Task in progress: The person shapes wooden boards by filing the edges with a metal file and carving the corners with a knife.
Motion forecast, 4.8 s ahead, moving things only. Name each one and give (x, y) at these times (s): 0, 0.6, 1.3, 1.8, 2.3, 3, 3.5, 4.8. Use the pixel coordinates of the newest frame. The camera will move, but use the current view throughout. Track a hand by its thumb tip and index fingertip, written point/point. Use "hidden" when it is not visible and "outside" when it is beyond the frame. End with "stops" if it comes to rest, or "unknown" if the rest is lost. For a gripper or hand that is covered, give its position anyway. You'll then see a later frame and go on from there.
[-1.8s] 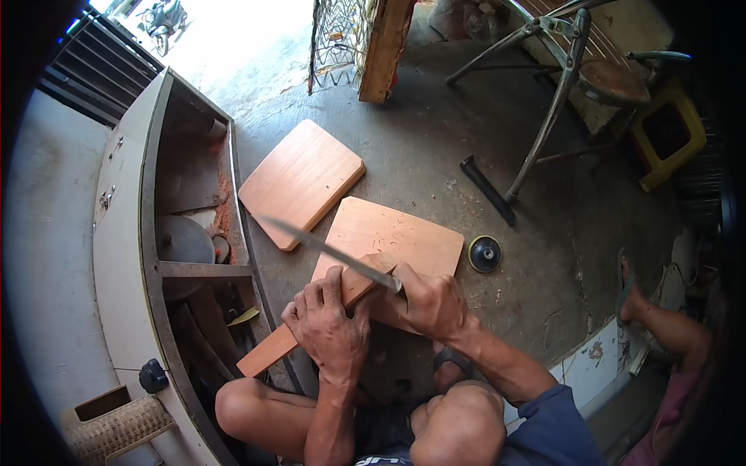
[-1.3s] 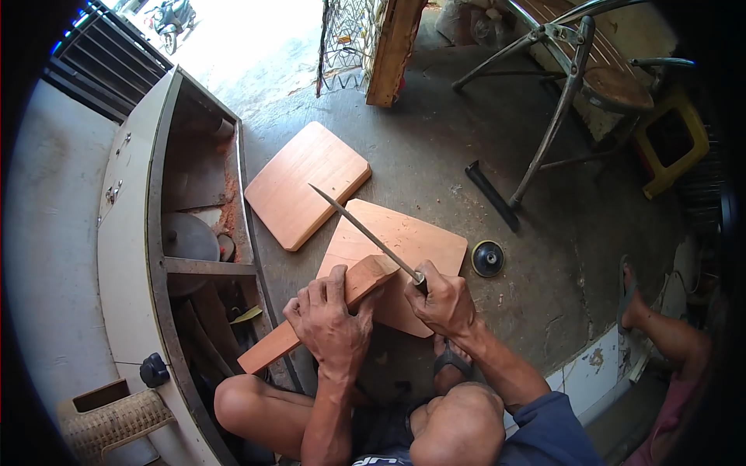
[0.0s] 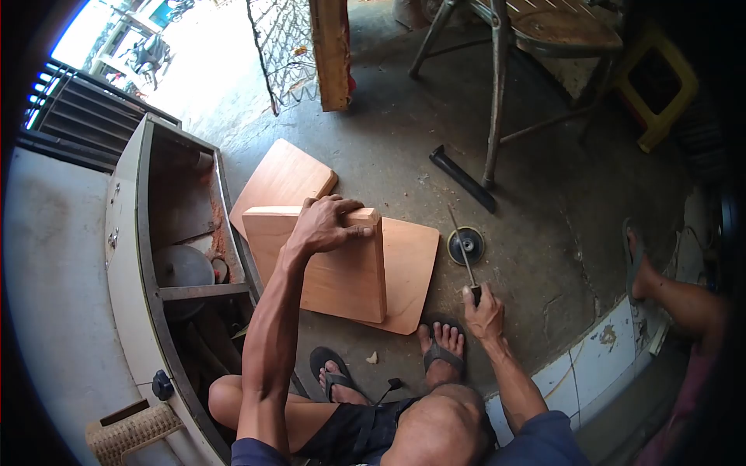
long knife with dark handle: (464, 254) (459, 252) (435, 239) (432, 243) (428, 247) (429, 246) (428, 239) (423, 243)
wooden cutting board: (317, 266) (366, 258) (374, 257) (391, 249) (395, 248) (394, 248) stops
left hand: (372, 232)/(357, 204) (429, 239)/(421, 220) (425, 229)/(414, 220) (433, 229)/(414, 223) (432, 224)/(412, 225) stops
right hand: (467, 289)/(476, 291) (459, 285)/(464, 292) (444, 275)/(450, 280) (441, 280)/(450, 278) (437, 281)/(448, 277) (435, 281)/(446, 275) (432, 274)/(443, 272) (425, 279)/(440, 271)

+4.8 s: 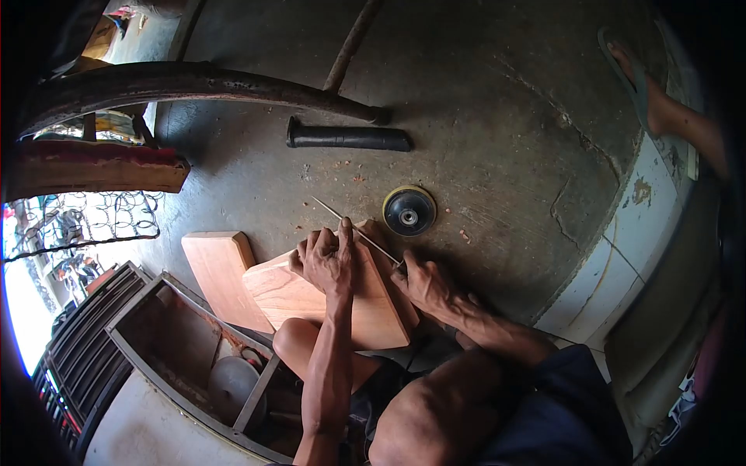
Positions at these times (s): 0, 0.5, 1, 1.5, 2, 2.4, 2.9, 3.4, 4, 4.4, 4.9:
right hand: (391, 275)/(403, 250) (395, 278)/(406, 255) (389, 280)/(400, 254) (390, 277)/(401, 254) (380, 262)/(390, 242) (397, 277)/(408, 263) (394, 274)/(406, 260) (399, 278)/(411, 266) (392, 273)/(405, 260) (401, 276)/(414, 266) (396, 273)/(410, 261)

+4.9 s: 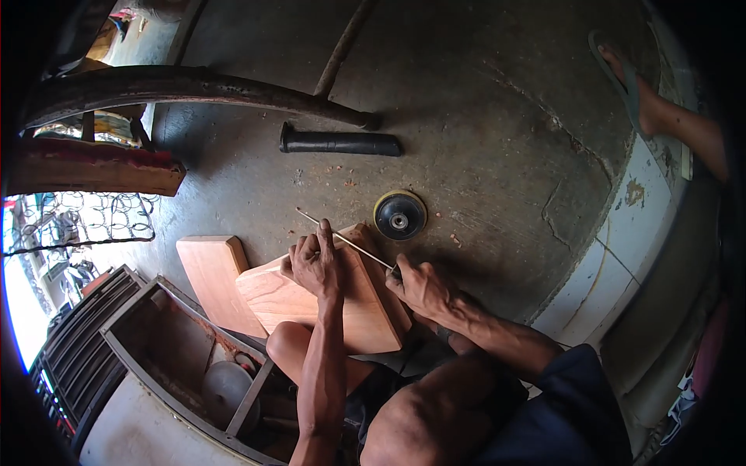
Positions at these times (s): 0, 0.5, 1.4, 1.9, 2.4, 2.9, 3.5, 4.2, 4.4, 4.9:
long knife with dark handle: (350, 243) (354, 245) (353, 241) (373, 237) (394, 237) (375, 241) (390, 233) (373, 245) (375, 252) (380, 267)
wooden cutting board: (322, 299) (320, 298) (321, 300) (327, 305) (321, 319) (312, 320) (305, 317) (318, 320) (330, 327) (326, 320)
left hand: (325, 223)/(328, 244) (332, 225)/(328, 246) (329, 220)/(328, 248) (309, 229)/(316, 244) (375, 290)/(373, 273) (343, 266)/(317, 257) (398, 323)/(382, 302) (350, 265)/(314, 249) (362, 270)/(324, 259) (363, 268)/(326, 262)
right hand: (387, 277)/(401, 265) (391, 281)/(400, 267) (385, 280)/(398, 257) (387, 262)/(396, 252) (418, 273)/(426, 264) (399, 283)/(413, 276) (410, 273)/(423, 265) (402, 286)/(416, 277) (402, 290)/(414, 281) (413, 301)/(426, 290)

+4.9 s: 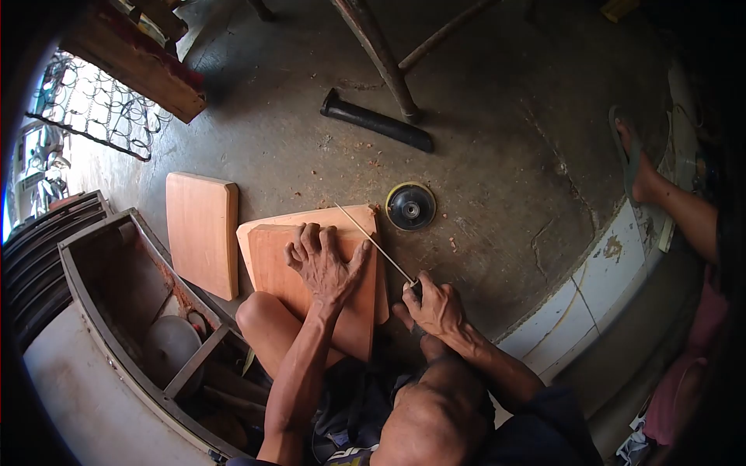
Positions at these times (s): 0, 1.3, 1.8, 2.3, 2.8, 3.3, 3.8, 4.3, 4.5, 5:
long knife with dark handle: (380, 249) (364, 234) (366, 236) (360, 223) (367, 234) (361, 225) stops
wooden cutting board: (315, 288) (315, 280) (321, 284) (322, 286) (330, 287) (326, 282) stops
left hand: (366, 245)/(330, 230) (365, 246)/(330, 231) (364, 245)/(331, 230) (364, 242)/(332, 227) (356, 234)/(326, 224) stops
right hand: (405, 289)/(418, 282) (390, 271)/(402, 261) (396, 277)/(406, 268) (385, 260)/(398, 250) (394, 272)/(403, 259) (384, 265)/(396, 253) stops

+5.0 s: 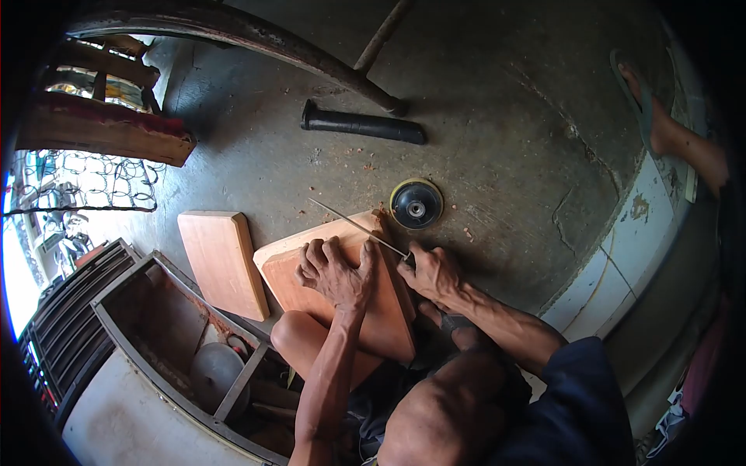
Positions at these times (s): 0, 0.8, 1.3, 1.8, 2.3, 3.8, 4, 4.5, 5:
long knife with dark handle: (364, 230) (360, 224) (430, 193) (455, 202) (396, 245) (360, 251) (351, 244) (348, 240) (342, 236)
wooden cutting board: (342, 294) (343, 294) (342, 298) (340, 311) (349, 321) (345, 311) stops
wooden cutting board: (328, 231) (328, 231) (328, 231) (328, 231) (352, 237) (309, 251) stops
left hand: (366, 243)/(331, 237) (366, 245)/(331, 238) (387, 238)/(347, 222) (421, 291)/(416, 253) (340, 248)/(333, 234) (351, 255)/(328, 249) (353, 256)/(327, 248) (354, 254)/(328, 245) (358, 260)/(325, 254)
right hand: (398, 264)/(411, 253) (392, 260)/(404, 248) (453, 248)/(463, 245) (474, 257)/(484, 255) (401, 290)/(414, 262) (399, 278)/(411, 274) (392, 270)/(402, 266) (384, 265)/(391, 256) (382, 264)/(390, 257)

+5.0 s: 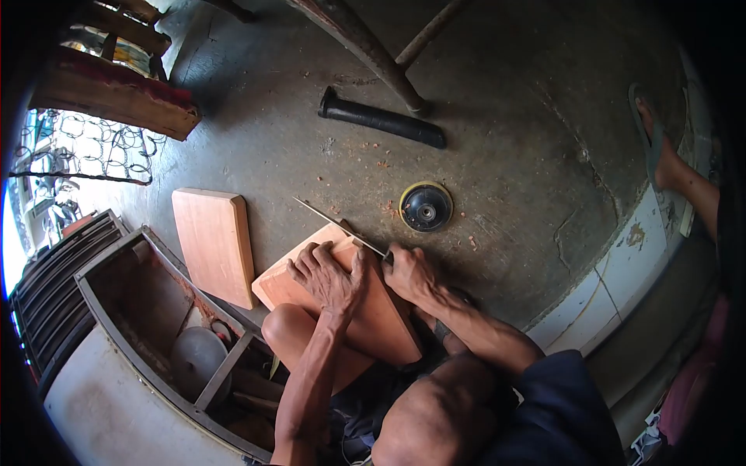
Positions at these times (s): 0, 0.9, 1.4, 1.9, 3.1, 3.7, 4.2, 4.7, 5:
long knife with dark handle: (346, 231) (348, 238) (348, 238) (340, 233) (406, 272) (402, 266) (388, 255) (373, 231) (337, 342)
wooden cutting board: (344, 305) (341, 303) (341, 304) (345, 304) (337, 306) (326, 304) (326, 307) (339, 330) (321, 390)
left hand: (361, 257)/(327, 248) (362, 254)/(326, 246) (360, 255)/(326, 246) (356, 254)/(325, 245) (373, 248)/(327, 246) (373, 247)/(331, 248) (374, 247)/(330, 248) (349, 305)/(321, 270) (358, 390)/(318, 355)
right hand: (384, 264)/(392, 257) (389, 269)/(397, 263) (391, 270)/(398, 265) (386, 264)/(396, 260) (438, 303)/(453, 296) (435, 299)/(450, 295) (415, 284)/(428, 278) (366, 304)/(388, 276) (385, 371)/(394, 351)

